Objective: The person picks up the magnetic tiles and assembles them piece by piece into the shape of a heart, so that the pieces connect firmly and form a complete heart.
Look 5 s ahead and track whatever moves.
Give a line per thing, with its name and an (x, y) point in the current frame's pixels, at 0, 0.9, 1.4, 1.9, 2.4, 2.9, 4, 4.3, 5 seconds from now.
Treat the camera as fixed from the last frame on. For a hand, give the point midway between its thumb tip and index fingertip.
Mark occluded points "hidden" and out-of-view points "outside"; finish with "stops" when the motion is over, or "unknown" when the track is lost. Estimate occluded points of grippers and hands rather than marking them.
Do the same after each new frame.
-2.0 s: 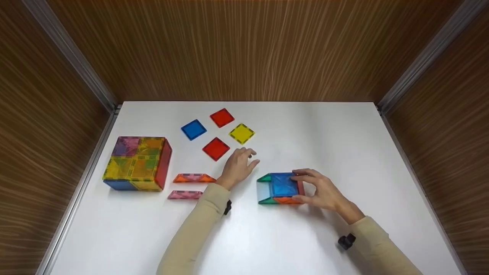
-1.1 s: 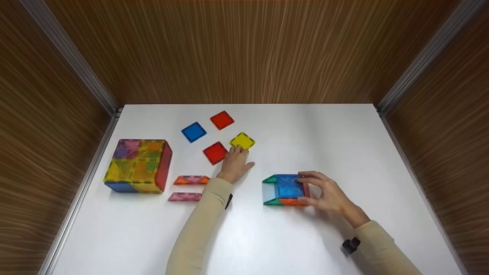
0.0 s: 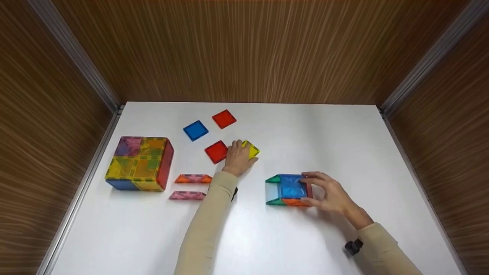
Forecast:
green, orange and blue tile assembly: (290, 190) (290, 190) (291, 191) (285, 190) (282, 191) (279, 196) (268, 204) (259, 208) (223, 222)
yellow square tile: (248, 150) (259, 168) (262, 186) (265, 188) (263, 189) (260, 195) (249, 205) (240, 209) (200, 223)
left hand: (257, 150) (266, 166) (272, 184) (276, 186) (274, 188) (270, 193) (259, 192) (250, 199) (212, 218)
right hand: (304, 189) (304, 190) (303, 189) (298, 188) (297, 189) (302, 183) (288, 196) (279, 203) (245, 218)

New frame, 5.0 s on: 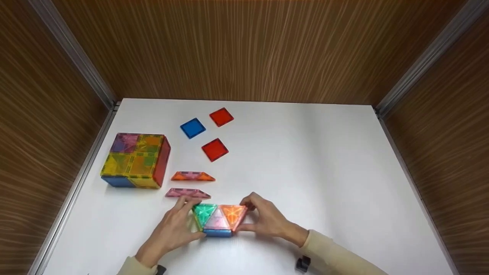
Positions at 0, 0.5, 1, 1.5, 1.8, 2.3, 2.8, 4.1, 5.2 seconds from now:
green, orange and blue tile assembly: (219, 219) (169, 227) (141, 220) (127, 210) (127, 198) (127, 192) stops
red square tile: (215, 150) (215, 150) (215, 150) (215, 150) (215, 150) (215, 150) (215, 150) (231, 155) (251, 162)
pink trapezoid of triangle tiles: (188, 192) (188, 192) (188, 192) (188, 192) (188, 192) (188, 192) (188, 192) (200, 191) (221, 193)
left hand: (209, 215) (159, 225) (129, 220) (114, 208) (113, 198) (114, 191) (150, 182) (201, 191) (221, 191)
right hand: (241, 215) (195, 218) (169, 216) (155, 209) (152, 200) (154, 199) (189, 175) (240, 166) (251, 163)

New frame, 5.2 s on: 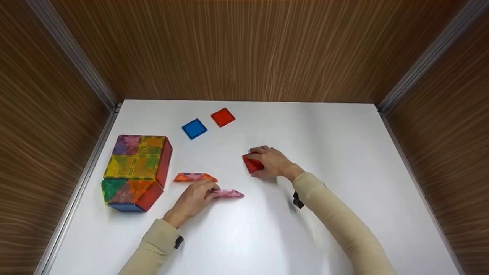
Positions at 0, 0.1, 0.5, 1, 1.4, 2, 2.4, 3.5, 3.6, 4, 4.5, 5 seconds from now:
red square tile: (254, 163) (253, 163) (257, 167) (269, 174) (266, 181) (263, 182) stops
pink trapezoid of triangle tiles: (224, 194) (224, 194) (224, 194) (229, 194) (240, 195) (248, 196) (244, 195) stops
orange and pink trapezoid of triangle tiles: (195, 177) (195, 177) (195, 177) (195, 177) (195, 177) (195, 177) (195, 177) (206, 175) (210, 175) (226, 175) (241, 174) (245, 174)
left hand: (223, 192) (223, 192) (224, 192) (229, 192) (240, 192) (249, 192) (231, 184) (208, 172) (212, 172) (227, 171) (242, 171) (248, 170)
right hand: (253, 164) (252, 163) (255, 166) (268, 169) (268, 177) (264, 181) stops

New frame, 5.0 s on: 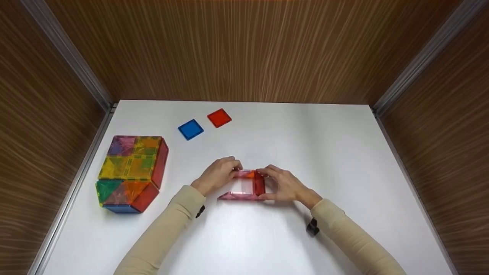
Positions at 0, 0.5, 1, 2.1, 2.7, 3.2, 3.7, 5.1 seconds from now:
orange and pink trapezoid of triangle tiles: (241, 174) (233, 165) stops
blue square tile: (190, 129) (190, 129) (191, 129) (205, 139) (206, 139) (213, 143) (229, 158) (243, 181)
left hand: (244, 170) (222, 153) (202, 135) (214, 146) (210, 139) (217, 144) (234, 160) (244, 169)

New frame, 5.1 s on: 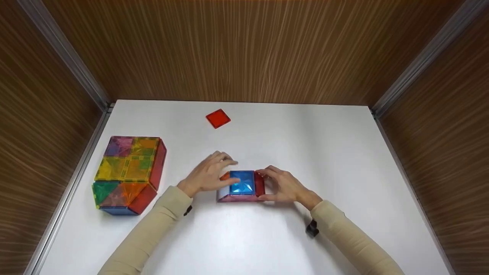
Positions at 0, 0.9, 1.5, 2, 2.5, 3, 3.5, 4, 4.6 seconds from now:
red square tile: (218, 118) (218, 118) (219, 118) (217, 127) (214, 137) (216, 136) (218, 140) (218, 151) (216, 179)
left hand: (243, 171) (224, 136) (226, 133) (223, 142) (220, 145) (224, 136) (225, 140) (228, 151) (227, 179)

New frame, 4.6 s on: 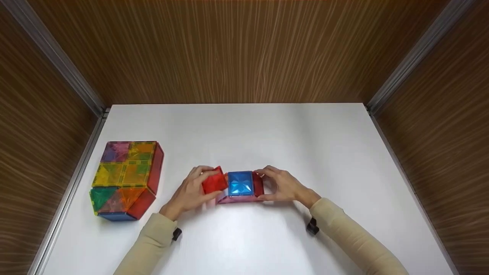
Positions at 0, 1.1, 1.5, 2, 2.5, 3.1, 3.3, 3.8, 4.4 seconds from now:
blue square tile: (241, 183) (241, 183) (241, 184) (244, 189) (244, 192) (246, 200) (245, 201) (245, 197) (252, 195)
red square tile: (214, 181) (222, 185) (222, 187) (224, 191) (224, 193) (225, 198) (224, 196) (224, 196) (231, 200)
left hand: (225, 180) (232, 183) (232, 186) (234, 190) (235, 191) (236, 184) (237, 186) (237, 188) (243, 191)

